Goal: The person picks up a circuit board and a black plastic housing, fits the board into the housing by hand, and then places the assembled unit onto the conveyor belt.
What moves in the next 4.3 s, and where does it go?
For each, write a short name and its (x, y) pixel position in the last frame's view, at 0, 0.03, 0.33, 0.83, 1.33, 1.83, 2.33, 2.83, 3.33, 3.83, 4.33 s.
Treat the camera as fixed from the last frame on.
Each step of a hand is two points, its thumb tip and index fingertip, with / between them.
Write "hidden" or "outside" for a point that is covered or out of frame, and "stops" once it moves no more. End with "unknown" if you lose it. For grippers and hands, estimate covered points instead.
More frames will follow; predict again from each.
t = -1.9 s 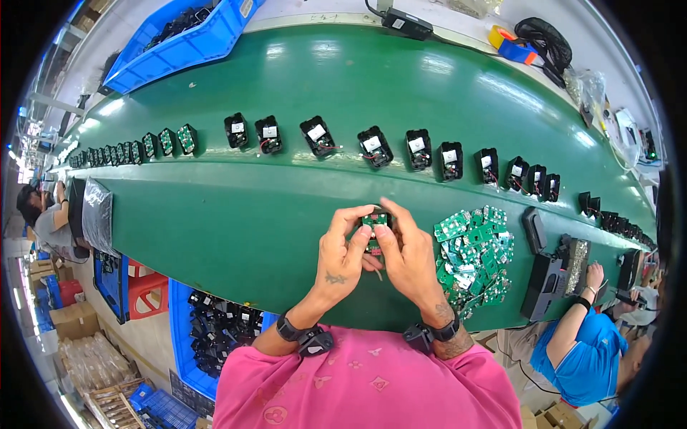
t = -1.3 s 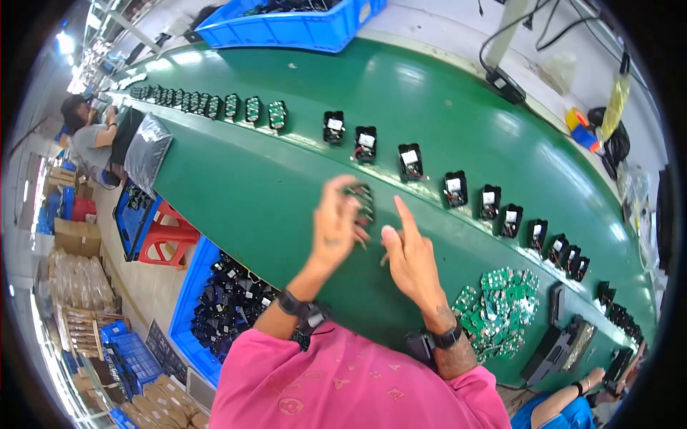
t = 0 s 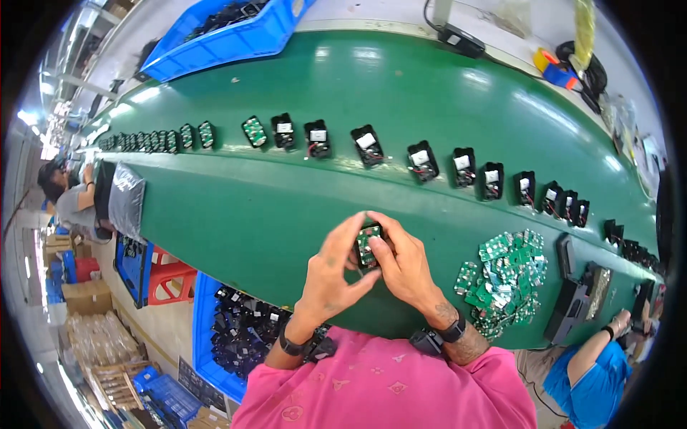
black housing with fitted green board: (369, 246) (375, 248) (400, 255) (288, 187) (240, 131) stops
black plastic housing: (282, 131) (282, 131) (282, 131) (282, 131) (282, 131) (282, 131) (308, 195) (422, 254) (449, 270) (447, 271) (448, 263)
green circuit board: hidden hidden hidden hidden hidden hidden hidden (500, 239) (472, 254) (465, 267) (479, 263)
left hand: (369, 266)/(358, 213) (371, 267)/(358, 215) (388, 250)/(389, 225) (273, 176)/(276, 166) (234, 128)/(220, 117) (275, 160)/(270, 104) (309, 215)/(301, 175) (423, 265)/(428, 267) (456, 270)/(457, 271) (454, 272)/(454, 274) (453, 265)/(455, 258)
right hand: (374, 242)/(375, 213) (380, 244)/(379, 215) (403, 255)/(401, 228) (401, 248)/(399, 225) (418, 264)/(417, 250) (453, 269)/(455, 255) (493, 270)/(516, 243) (504, 249)/(506, 249) (472, 261)/(474, 250) (469, 277)/(468, 265) (488, 268)/(488, 246)

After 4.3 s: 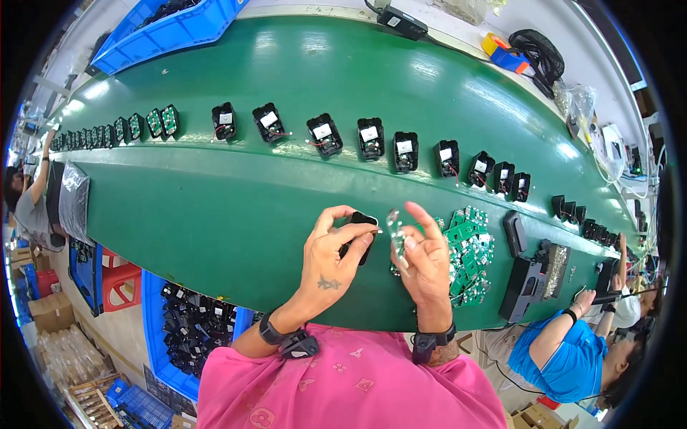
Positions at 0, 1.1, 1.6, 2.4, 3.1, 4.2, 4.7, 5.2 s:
black plastic housing: (359, 236) (388, 239) (373, 224) (379, 222) (382, 222) (389, 218) (394, 240) (388, 223)
green circuit board: (396, 236) (385, 250) (383, 245) (379, 238) (383, 239) (391, 233) (404, 252) (391, 238)
left hand: (365, 238)/(368, 232) (382, 249)/(385, 216) (369, 237)/(372, 203) (368, 241)/(375, 209) (371, 244)/(372, 217) (383, 242)/(380, 204) (385, 250)/(400, 217) (373, 237)/(385, 203)
right hand: (407, 240)/(406, 216) (389, 245)/(388, 237) (388, 240)/(389, 236) (383, 251)/(386, 251) (381, 251)/(379, 255) (397, 237)/(399, 229) (412, 240)/(411, 256) (396, 236)/(405, 251)

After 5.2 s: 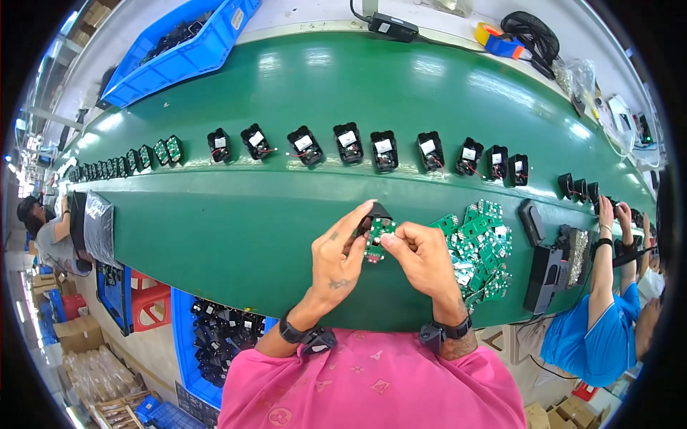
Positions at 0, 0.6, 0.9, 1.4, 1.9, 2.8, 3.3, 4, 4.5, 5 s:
black plastic housing: (374, 224) (370, 234) (320, 223) (188, 151) (195, 148) stops
black plastic housing: (219, 145) (219, 145) (219, 145) (219, 145) (223, 150) (421, 308) (388, 255) (391, 260) (390, 249) (399, 248)
green circuit board: (378, 239) (370, 232) (320, 221) (188, 148) (195, 146) stops
green circuit board: hidden hidden hidden hidden hidden (447, 256) (403, 309) (393, 287) (401, 263) (400, 259)
left hand: (363, 239)/(369, 205) (363, 228)/(362, 212) (306, 215)/(304, 202) (182, 149)/(176, 132) (237, 166)/(226, 134) (417, 328)/(425, 288) (378, 259)/(387, 236) (386, 263)/(397, 258) (390, 264)/(395, 258) (393, 266)/(400, 250)
right hand: (385, 237)/(398, 251) (375, 230)/(373, 206) (334, 230)/(332, 204) (432, 240)/(446, 218) (469, 223)/(470, 217) (465, 252)/(457, 253) (418, 289)/(412, 289) (407, 275)/(398, 277) (422, 250)/(414, 256) (418, 248)/(411, 253)

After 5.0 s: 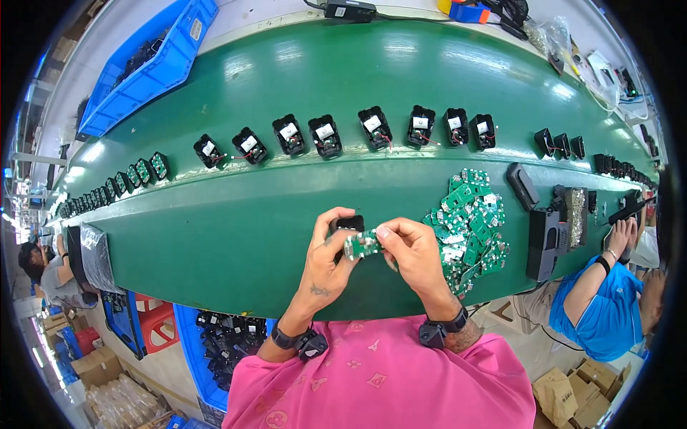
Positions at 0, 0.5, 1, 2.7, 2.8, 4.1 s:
black plastic housing: (349, 233) (357, 229) (357, 211) (367, 215) (366, 215) (374, 219)
green circuit board: (364, 245) (360, 233) (363, 217) (372, 227) (371, 228) (382, 228)
left hand: (357, 252)/(362, 235) (360, 237)/(353, 200) (357, 224)/(342, 185) (366, 233)/(359, 200) (365, 233)/(359, 200) (379, 237)/(370, 196)
right hand: (382, 229)/(376, 236) (369, 236)/(367, 226) (373, 231)/(375, 228) (378, 240)/(381, 241) (378, 239)/(381, 241) (392, 229)/(392, 228)

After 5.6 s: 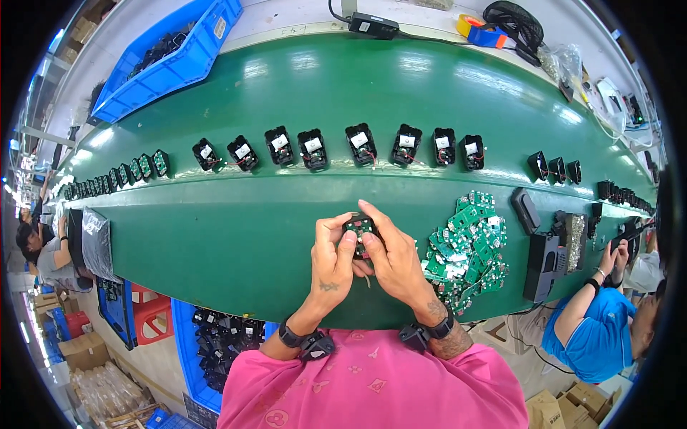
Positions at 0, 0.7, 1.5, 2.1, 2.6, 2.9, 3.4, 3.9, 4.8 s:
black plastic housing: (360, 235) (182, 198) (180, 177) (179, 163) stops
black plastic housing: (206, 154) (206, 154) (201, 160) (344, 224) (367, 224) (371, 219) (392, 226) (405, 227) (387, 231)
green circuit board: (360, 233) (182, 194) (180, 175) (178, 161) stops
green circuit board: hidden hidden (406, 243) (382, 268) (384, 245) (386, 240) (386, 244) (395, 239) (393, 228)
left hand: (353, 232)/(348, 218) (188, 191)/(191, 189) (214, 167)/(202, 143) (353, 252)/(359, 238) (379, 255)/(386, 241) (381, 250)/(378, 215) (399, 258)/(374, 207) (395, 246)/(385, 207) (399, 239)/(390, 206)
right hand: (367, 235)/(365, 208) (355, 247)/(356, 221) (404, 246)/(414, 225) (393, 257)/(393, 250) (398, 238)/(398, 232) (397, 235)/(397, 233) (397, 238)/(399, 235) (398, 244)/(400, 227) (403, 232)/(403, 227)

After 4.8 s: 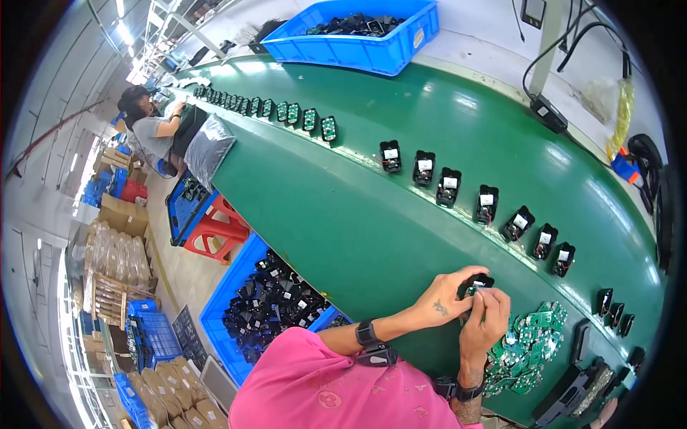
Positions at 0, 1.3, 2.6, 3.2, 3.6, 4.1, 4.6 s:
left hand: (477, 299)/(486, 268) (468, 296)/(484, 270) (467, 293)/(478, 260) (472, 289)/(478, 255) (476, 290)/(486, 258) (475, 299)/(489, 268) (476, 302)/(487, 268)
right hand: (484, 296)/(486, 291) (477, 307)/(477, 308) (478, 304)/(481, 301) (482, 307)/(491, 294) (480, 315)/(487, 304) (468, 320)/(467, 325) (479, 319)/(479, 321)

